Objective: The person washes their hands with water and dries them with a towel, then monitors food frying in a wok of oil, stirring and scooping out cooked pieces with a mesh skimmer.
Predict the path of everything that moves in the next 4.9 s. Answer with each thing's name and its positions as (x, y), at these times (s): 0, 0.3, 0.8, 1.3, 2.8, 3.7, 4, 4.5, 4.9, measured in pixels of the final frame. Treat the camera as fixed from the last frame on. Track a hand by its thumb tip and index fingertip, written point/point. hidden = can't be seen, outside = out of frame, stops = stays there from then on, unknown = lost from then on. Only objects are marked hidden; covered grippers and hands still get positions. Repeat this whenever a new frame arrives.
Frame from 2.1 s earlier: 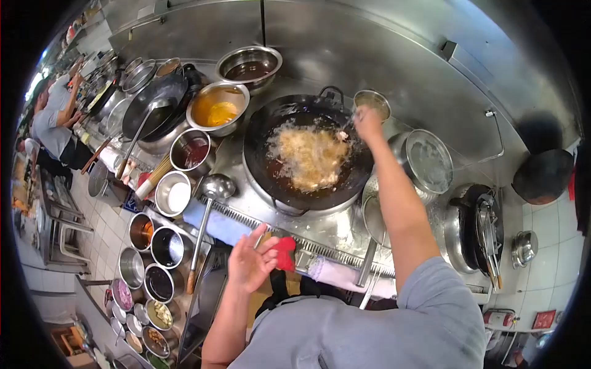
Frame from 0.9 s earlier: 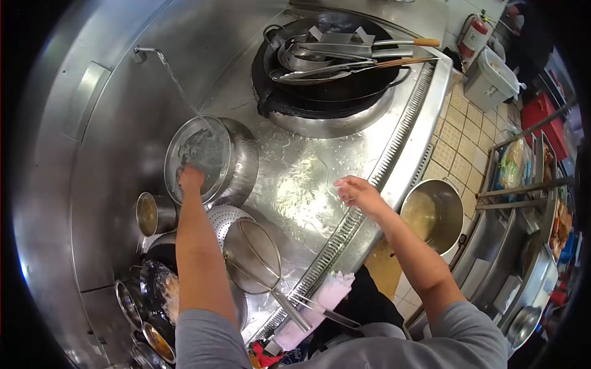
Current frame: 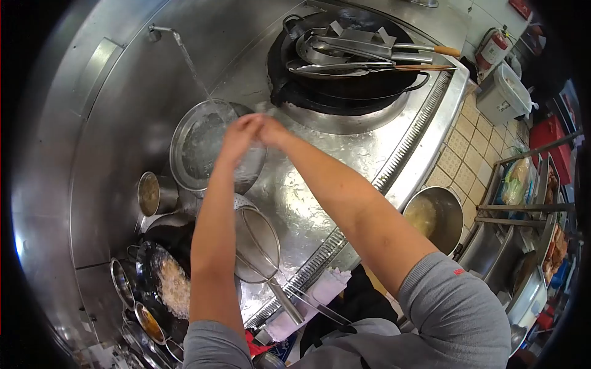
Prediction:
light orange towel: hidden hidden hidden hidden hidden hidden (277, 331) (281, 345) (275, 340)
metal swivel faucet: (163, 30) (163, 30) (163, 30) (163, 30) (151, 34) (119, 77) (119, 77) (119, 77) hidden
left hand: (257, 120)/(262, 118) (246, 110)/(247, 109) (257, 119)/(262, 116) (284, 116)/(290, 118) (211, 144)/(203, 135) (305, 346)/(297, 339) (280, 345)/(278, 338) outside (274, 349)/(268, 346)
right hand: (252, 131)/(250, 129) (264, 114)/(266, 124) (272, 125)/(273, 134) (286, 133)/(279, 132) (178, 46)/(192, 39) (382, 239)/(386, 239) (330, 347)/(331, 341) (292, 354)/(293, 352) (354, 328)/(357, 325)

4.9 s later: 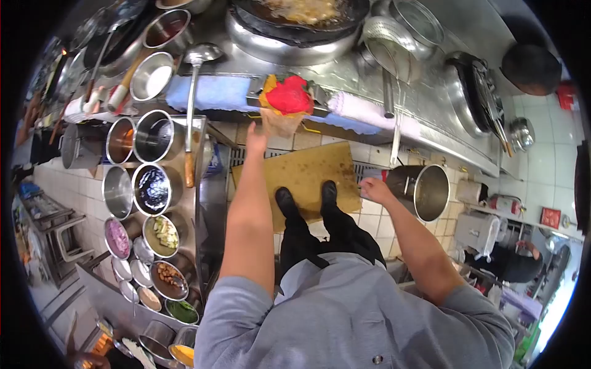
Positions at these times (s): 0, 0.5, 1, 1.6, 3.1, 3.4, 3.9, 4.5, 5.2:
red and yellow cloth: (287, 96) (287, 96) (287, 96) (287, 96) (328, 68) (318, 75) (275, 88) stops
light orange towel: (282, 124) (281, 123) (288, 150) (287, 136) (278, 127) stops
left hand: (268, 130)/(258, 123) (285, 124)/(277, 121) (311, 202)/(304, 192) (284, 145)/(298, 141) (254, 217)/(261, 217) (261, 198)/(266, 199) (285, 136)/(282, 120) (308, 121)/(304, 87) (307, 126)/(305, 87)
right hand: (362, 184)/(361, 187) (420, 252)/(418, 252) (315, 162)/(319, 158) (288, 171)/(288, 165) (324, 76)/(330, 68) (324, 76)/(337, 63) (311, 144)/(317, 132) (311, 149)/(316, 133) (315, 151)/(320, 131)

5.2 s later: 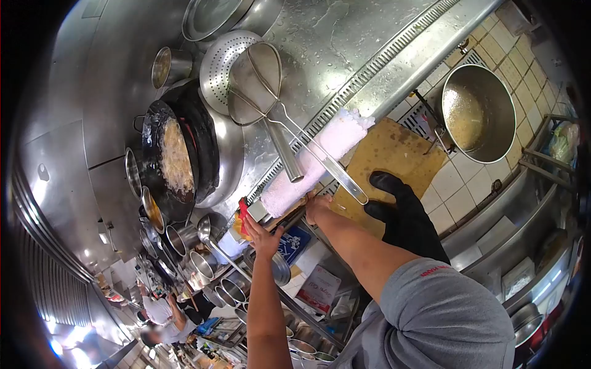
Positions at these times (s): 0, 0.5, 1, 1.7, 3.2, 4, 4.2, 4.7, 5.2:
wire mesh skimmer: (255, 83) (255, 83) (255, 83) (255, 83) (255, 83) (247, 77) (209, 60) (171, 103) (171, 140)
red and yellow cloth: (243, 216) (243, 216) (243, 216) (243, 216) (225, 233) (255, 225) stops
black wok with frying food: (172, 159) (172, 159) (172, 159) (172, 159) (172, 159) (171, 163) (169, 167) (169, 173) (169, 173)
right hand: (316, 220)/(309, 193) (315, 220)/(307, 195) (315, 218)/(307, 194) (312, 216)/(308, 197) (351, 245)/(351, 238) (312, 177)/(297, 150) (264, 192)/(243, 169) (204, 188)/(205, 180) (193, 212)/(194, 210)

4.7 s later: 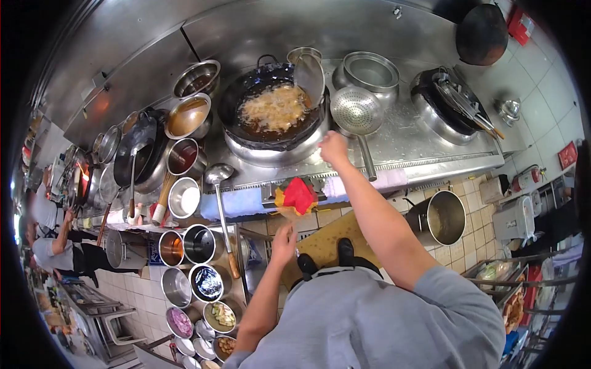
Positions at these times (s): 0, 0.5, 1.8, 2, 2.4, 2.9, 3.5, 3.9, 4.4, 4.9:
wire mesh skimmer: (309, 81) (288, 96) (294, 87) (288, 86) (310, 78) (386, 69) (282, 80) (269, 97) (271, 97) (268, 115)
left hand: (295, 234)/(292, 224) (281, 312)/(285, 312) (283, 291)/(283, 289) (281, 278)/(281, 277) (283, 279)/(283, 279) (279, 277)/(278, 276) (279, 276)/(279, 274) (283, 295)/(285, 294) (280, 268)/(280, 266) (277, 281)/(277, 280)
right hand: (324, 138)/(325, 136) (317, 140)/(315, 140) (318, 123)/(316, 124) (322, 128)/(320, 126) (353, 133)/(351, 132) (421, 112)/(422, 111) (325, 112)/(322, 115) (317, 125)/(315, 126) (349, 137)/(343, 134) (346, 144)/(340, 134)

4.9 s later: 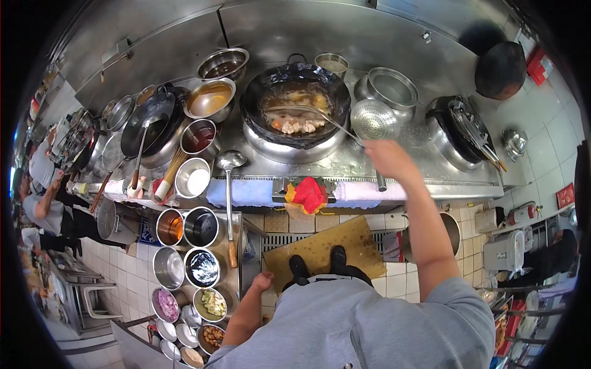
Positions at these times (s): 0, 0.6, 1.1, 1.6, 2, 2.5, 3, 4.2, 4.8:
wire mesh skimmer: (294, 111) (288, 97) (285, 104) (333, 82) (329, 85) (293, 102) (317, 94) (377, 133) (379, 134)
left hand: (273, 276)/(272, 276) (273, 276)/(272, 274) (275, 271)/(274, 270) (276, 273)/(275, 270) (276, 272)/(276, 271) (276, 276)/(276, 274) (277, 270)/(278, 269) (242, 225)/(240, 220) (317, 262)/(317, 262)
right hand: (373, 149)/(368, 139) (350, 144)/(347, 136) (355, 154)/(352, 145) (356, 137)/(353, 134) (353, 135)/(351, 131) (330, 142)/(330, 143) (347, 148)/(345, 142) (401, 202)/(404, 189) (410, 227)/(403, 226)

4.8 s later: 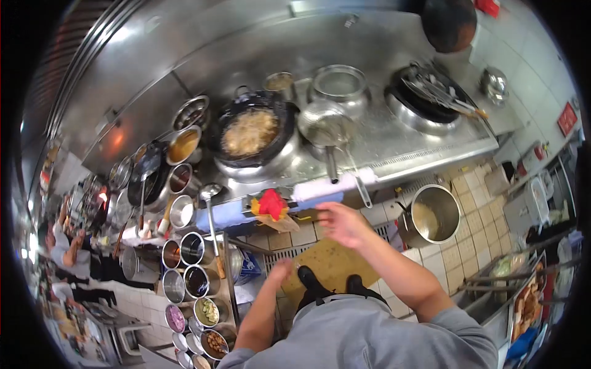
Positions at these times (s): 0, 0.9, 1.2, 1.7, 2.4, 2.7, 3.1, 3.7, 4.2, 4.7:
steel ladle with wooden handle: (212, 225) (212, 225) (212, 225) (212, 225) (212, 225) (212, 225) (212, 225) (212, 223) (222, 189) (345, 86)
light orange towel: (280, 223) (280, 223) (280, 223) (280, 223) (277, 250) (282, 235) (277, 227) (262, 222) (262, 222) hidden
left hand: (288, 262)/(290, 263) (300, 294)/(299, 294) (300, 292)/(300, 291) (277, 247)/(277, 242) (271, 277)/(267, 277) (268, 232)/(270, 227) (276, 228)/(280, 226) (221, 257)/(212, 248) (244, 225)/(240, 221) (286, 212)/(289, 206)

